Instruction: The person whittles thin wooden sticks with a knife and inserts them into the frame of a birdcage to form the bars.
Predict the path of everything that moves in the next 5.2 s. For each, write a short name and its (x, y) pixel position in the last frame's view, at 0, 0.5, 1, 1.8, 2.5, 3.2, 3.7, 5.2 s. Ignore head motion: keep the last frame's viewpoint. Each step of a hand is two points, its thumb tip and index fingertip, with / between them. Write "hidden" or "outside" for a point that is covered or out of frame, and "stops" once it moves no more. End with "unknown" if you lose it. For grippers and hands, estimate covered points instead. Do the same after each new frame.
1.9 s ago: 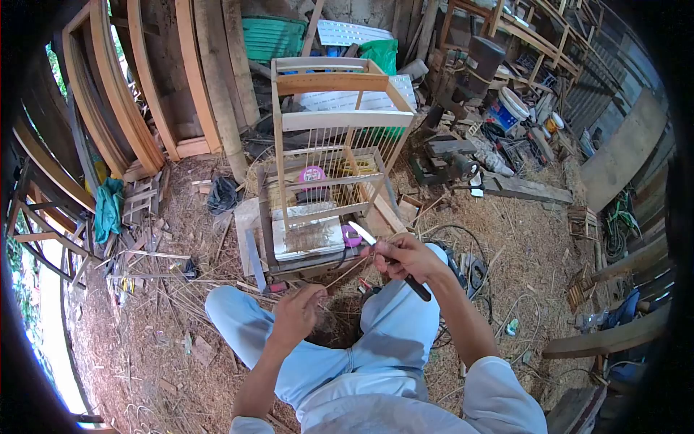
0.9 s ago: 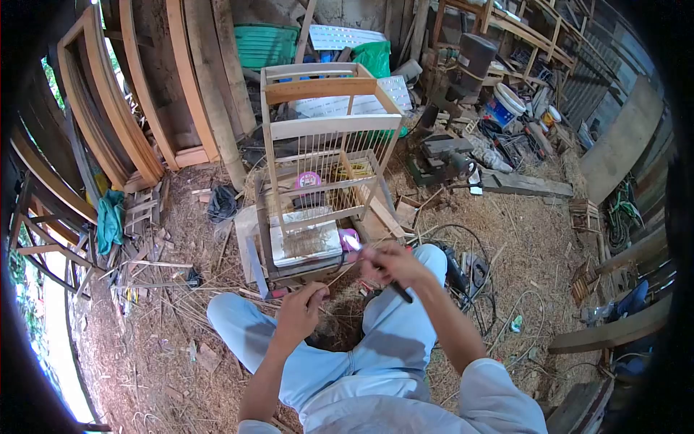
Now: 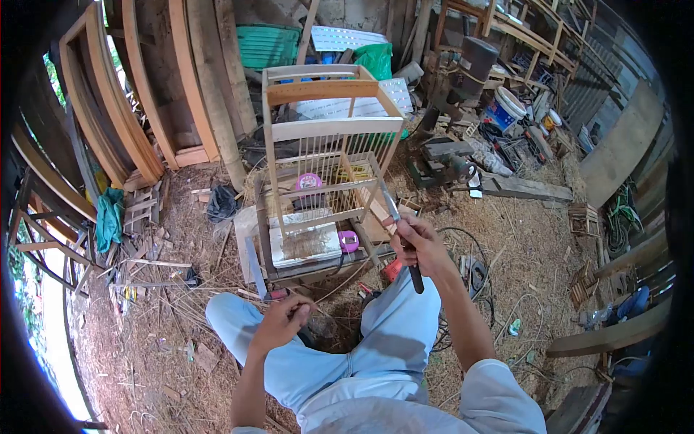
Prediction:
black-handled knife: (403, 237) (379, 266) (372, 281) (367, 284) (371, 285) (373, 277) (440, 224) (438, 214)
thin wooden stick: (354, 275) (360, 290) (354, 295) (349, 294) (345, 278) (348, 286) (351, 260) (360, 265)
left hand: (308, 305)/(312, 306) (343, 282)/(347, 284) (342, 295)/(338, 294) (335, 299)/(335, 298) (328, 294)/(331, 302) (334, 302)/(335, 306) (311, 309)/(314, 316) (297, 316)/(301, 322)
right hand: (403, 220)/(386, 218) (373, 248)/(354, 245) (358, 271)/(349, 284) (352, 274)/(344, 287) (361, 268)/(339, 260) (358, 267)/(349, 278) (436, 199)/(421, 205) (434, 191)/(421, 197)

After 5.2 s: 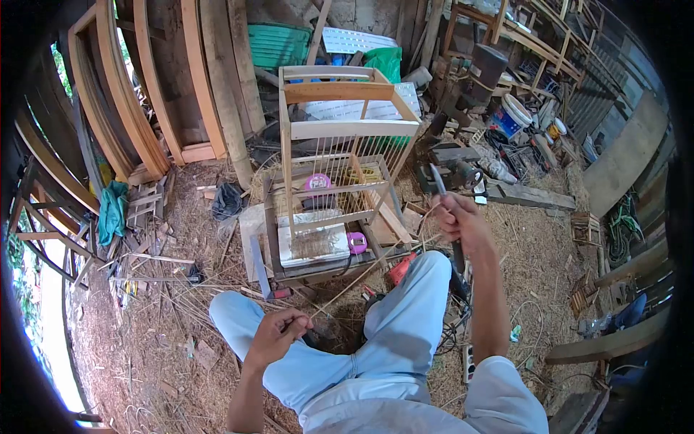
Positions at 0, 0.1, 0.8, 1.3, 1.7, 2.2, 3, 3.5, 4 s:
black-handled knife: (449, 217) (448, 220) (368, 277) (399, 249) (459, 200) (349, 261) (393, 228) (342, 278) (394, 250)
thin wooden stick: (372, 266) (367, 260) (376, 255) (369, 255) (334, 261) (322, 269) (326, 243) (353, 265) (353, 260)
left hand: (307, 315)/(311, 321) (310, 311)/(313, 318) (343, 271)/(348, 278) (330, 297)/(330, 307) (295, 305)/(299, 311) (306, 250)/(307, 248) (280, 271)/(276, 256) (311, 279)/(310, 274) (308, 305)/(309, 301)
right hand: (447, 195)/(433, 200) (445, 199)/(427, 201) (357, 263)/(337, 251) (385, 233)/(371, 243) (448, 178)/(437, 183) (336, 271)/(333, 265) (375, 230)/(372, 217) (331, 262)/(315, 268) (382, 238)/(371, 246)

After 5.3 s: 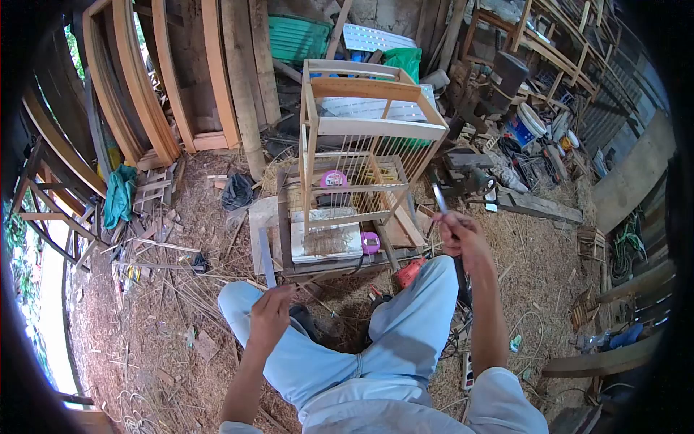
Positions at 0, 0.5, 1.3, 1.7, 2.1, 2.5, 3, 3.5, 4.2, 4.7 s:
black-handled knife: (451, 230) (430, 245) (418, 180) (367, 240) (364, 249) (331, 241) (336, 232) stops
thin wooden stick: (352, 266) (351, 269) (344, 247) (276, 178) (310, 183) (299, 175) (306, 130) (332, 113) (341, 101) (328, 91)
wooden birdcage frame: (364, 150) (364, 150) (364, 150) (364, 150) (364, 150) (364, 150) (364, 150) (364, 150) (350, 127) (349, 127)
left hand: (293, 295)/(297, 289) (288, 292)/(291, 288) (300, 290)/(307, 284) (301, 189)/(298, 183) (306, 180)/(304, 175) (293, 172)/(288, 165) (312, 161)/(306, 152) (306, 191)/(289, 164) (316, 190)/(302, 162) (313, 189)/(298, 162)
right hand: (444, 214)/(429, 220) (429, 217)/(417, 219) (406, 154)/(391, 166) (355, 245)/(344, 241) (360, 252)/(349, 246) (340, 247)/(329, 231) (330, 172)/(323, 158) (318, 164)/(316, 161) stops

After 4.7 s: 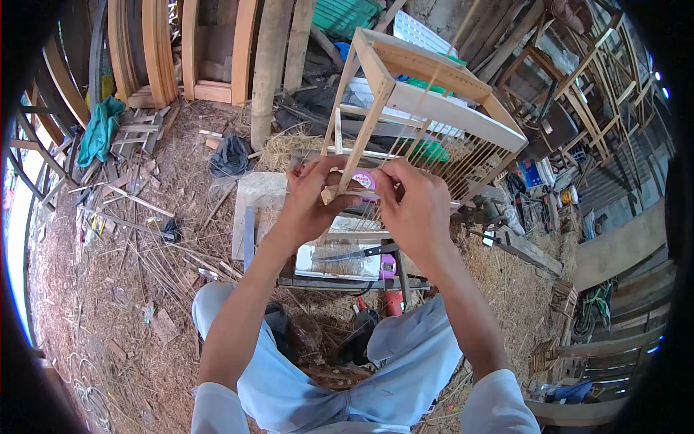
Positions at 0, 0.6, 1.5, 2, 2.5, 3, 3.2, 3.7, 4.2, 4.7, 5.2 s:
thin wooden stick: (432, 85) (453, 106) (456, 203) (422, 220) (400, 232) (406, 228) (410, 226) (413, 195) (369, 209) (310, 184) (263, 72)
wooden birdcage frame: (418, 133) (422, 134) (417, 139) (412, 141) (410, 139) (416, 145) (428, 147) (425, 139) stops
left hand: (354, 200)/(347, 160) (325, 210)/(346, 168) (334, 203)/(343, 173) (357, 232)/(360, 222) (332, 213)/(335, 190) (343, 230)/(367, 194) (341, 226)/(368, 195) (367, 236)/(369, 223) (362, 238)/(343, 224) (356, 232)/(353, 222) (347, 182)/(341, 172)
right hand: (379, 174)/(385, 176) (380, 181)/(385, 179) (419, 207)/(410, 205) (392, 233)/(384, 237) (361, 245)/(353, 239) (361, 245)/(353, 233) (365, 242)/(358, 228) (377, 241)/(376, 232) (371, 248)/(373, 243) (372, 249)/(376, 240) (362, 250)/(360, 242)

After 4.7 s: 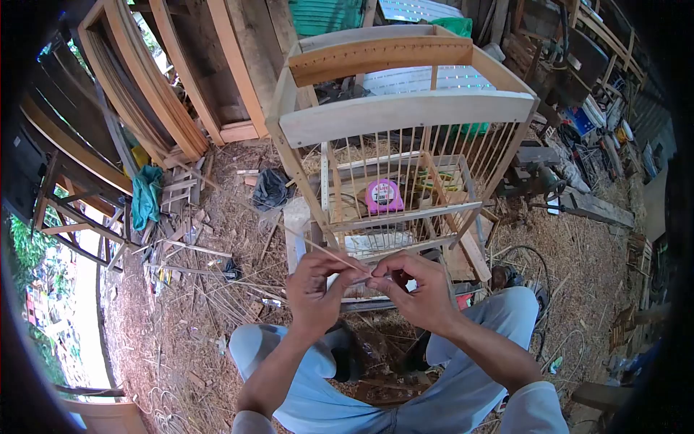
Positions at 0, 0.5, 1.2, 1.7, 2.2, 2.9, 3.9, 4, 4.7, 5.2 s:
thin wooden stick: (291, 230) (189, 158) (323, 201) (312, 216) (282, 215) (149, 162) (263, 74) (278, 95) (354, 129) (351, 110)
wooden birdcage frame: (401, 143) (401, 143) (401, 143) (401, 143) (401, 143) (331, 135) (349, 134) (360, 142) stops
left hand: (352, 267)/(343, 259) (315, 225)/(307, 216) (339, 213)/(333, 209) (342, 220)/(330, 207) (278, 214)/(275, 203) (259, 225)/(260, 214) (382, 184)/(385, 175) (378, 182)/(379, 173) (400, 196)/(402, 184) (402, 196)/(403, 184)
right hand: (374, 281)/(379, 270) (370, 280)/(367, 272) (370, 279)/(364, 266) (379, 274)/(371, 260) (370, 259)/(367, 244) (354, 151)/(334, 77) (430, 172)/(426, 145) (437, 177)/(437, 154) (431, 216)/(429, 205) (431, 215)/(432, 207)

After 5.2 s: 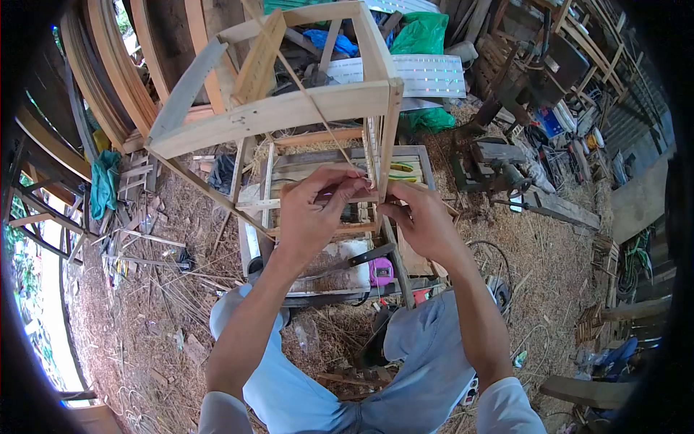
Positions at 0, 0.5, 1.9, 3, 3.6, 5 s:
thin wooden stick: (303, 89) (321, 84) (256, 72) (238, 114) (208, 101) (385, 127)
left hand: (354, 184)/(355, 172) (361, 187)/(360, 175) (366, 172)/(363, 168) (351, 180)/(352, 172) (346, 172)/(346, 164) (384, 175)/(379, 166)
right hand: (386, 207)/(388, 197) (383, 206)/(387, 200) (392, 199)/(387, 189) (373, 197)/(377, 187) (346, 249)/(358, 250) (396, 195)/(391, 190)

